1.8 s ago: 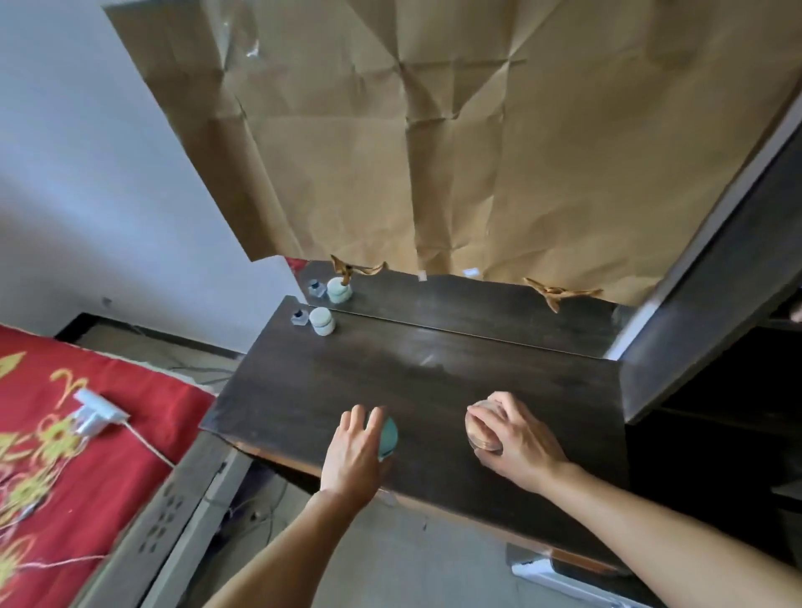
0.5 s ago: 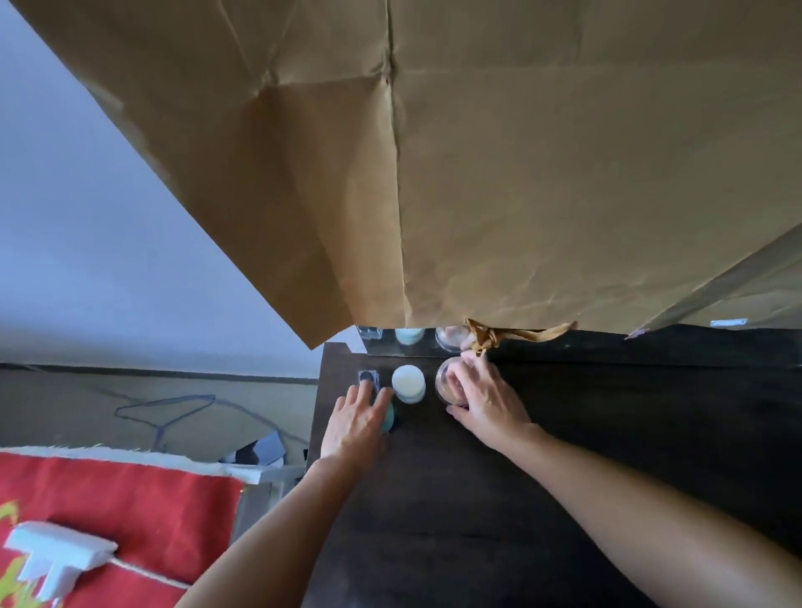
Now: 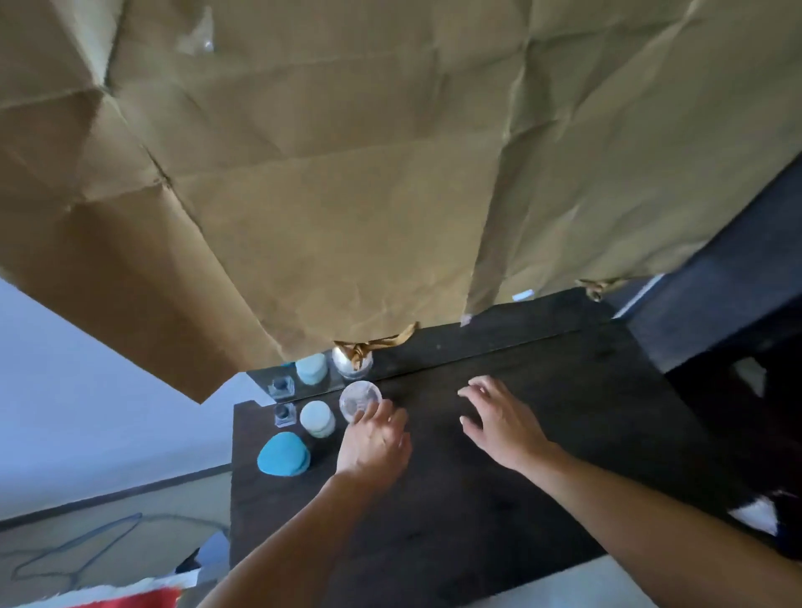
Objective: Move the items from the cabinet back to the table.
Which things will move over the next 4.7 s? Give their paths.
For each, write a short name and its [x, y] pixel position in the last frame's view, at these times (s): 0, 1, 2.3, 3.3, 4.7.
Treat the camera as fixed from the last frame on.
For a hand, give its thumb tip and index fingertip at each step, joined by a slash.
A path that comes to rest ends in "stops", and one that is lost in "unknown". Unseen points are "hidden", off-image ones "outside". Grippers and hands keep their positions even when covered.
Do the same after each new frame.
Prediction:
blue pack of wet wipes: hidden outside outside [799, 452] [271, 579]
left hand: [404, 446]/[399, 433] outside outside [759, 490]/[710, 446] outside
right hand: [463, 417]/[462, 393] outside outside outside [269, 531]/[262, 498]

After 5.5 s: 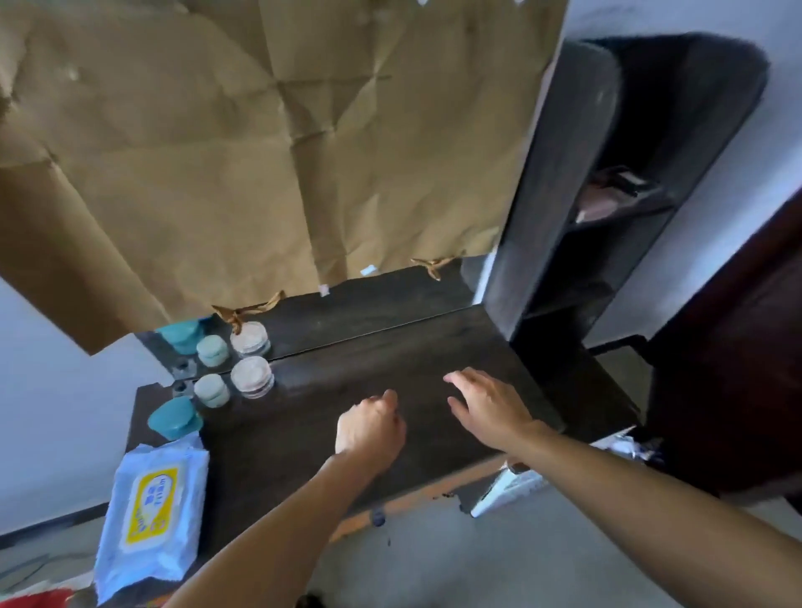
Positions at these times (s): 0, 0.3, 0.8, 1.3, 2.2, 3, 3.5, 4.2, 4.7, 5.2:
pink rectangular box: [595, 203] [595, 203] [595, 203] [591, 185] [620, 244] [376, 426] [301, 380] stops
small square blush compact: [620, 197] [620, 197] [620, 197] [620, 197] [643, 221] [437, 372] [365, 362] [335, 362] stops
left hand: [399, 409]/[394, 405] [545, 401]/[537, 396] [634, 240]/[627, 218] [597, 227]/[592, 179] [615, 278]/[614, 241] [392, 454]/[378, 437] [312, 406]/[303, 391] [299, 421]/[301, 380] [344, 391]/[345, 377] [537, 367]/[531, 371]
right hand: [450, 400]/[446, 381] [603, 387]/[598, 367] [678, 270]/[674, 256] [642, 211]/[637, 184] [644, 247]/[637, 200] [437, 392]/[425, 360] [364, 374]/[358, 354] [334, 373]/[330, 356] [395, 360]/[396, 346] [589, 364]/[589, 345]

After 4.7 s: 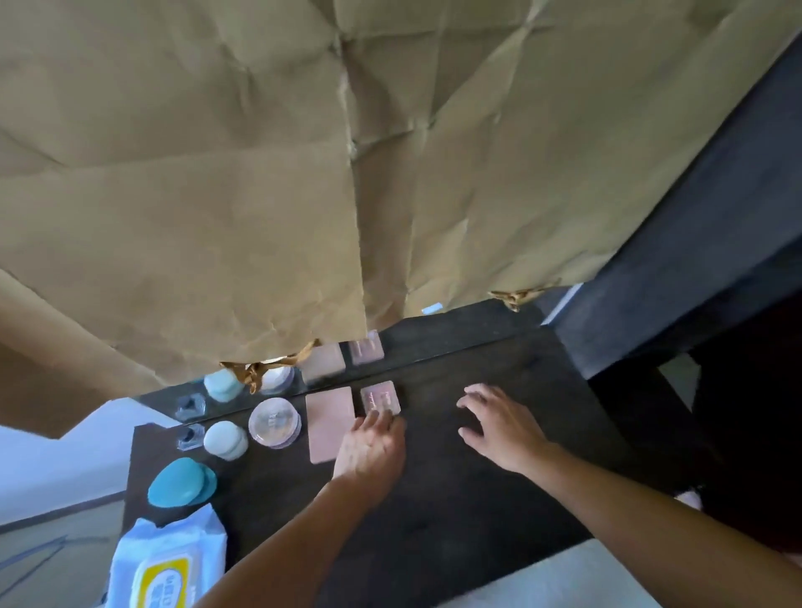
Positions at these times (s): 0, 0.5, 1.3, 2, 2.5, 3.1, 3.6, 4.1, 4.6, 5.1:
black makeup case with clear lid: outside outside outside outside outside [658, 467] [484, 403] [430, 384] [431, 381] [436, 379]
left hand: [393, 462]/[395, 445] [689, 494]/[672, 491] outside [783, 261]/[786, 233] [761, 377]/[765, 366] [581, 601]/outside [444, 514]/[441, 516] [397, 459]/[395, 453] [396, 447]/[398, 432] [343, 514]/[339, 504]
right hand: [459, 424]/[459, 401] [750, 479]/[745, 446] outside outside outside [694, 511]/[660, 473] [504, 429]/[490, 409] [450, 399]/[427, 382] [451, 387]/[419, 375] [422, 409]/[404, 405]

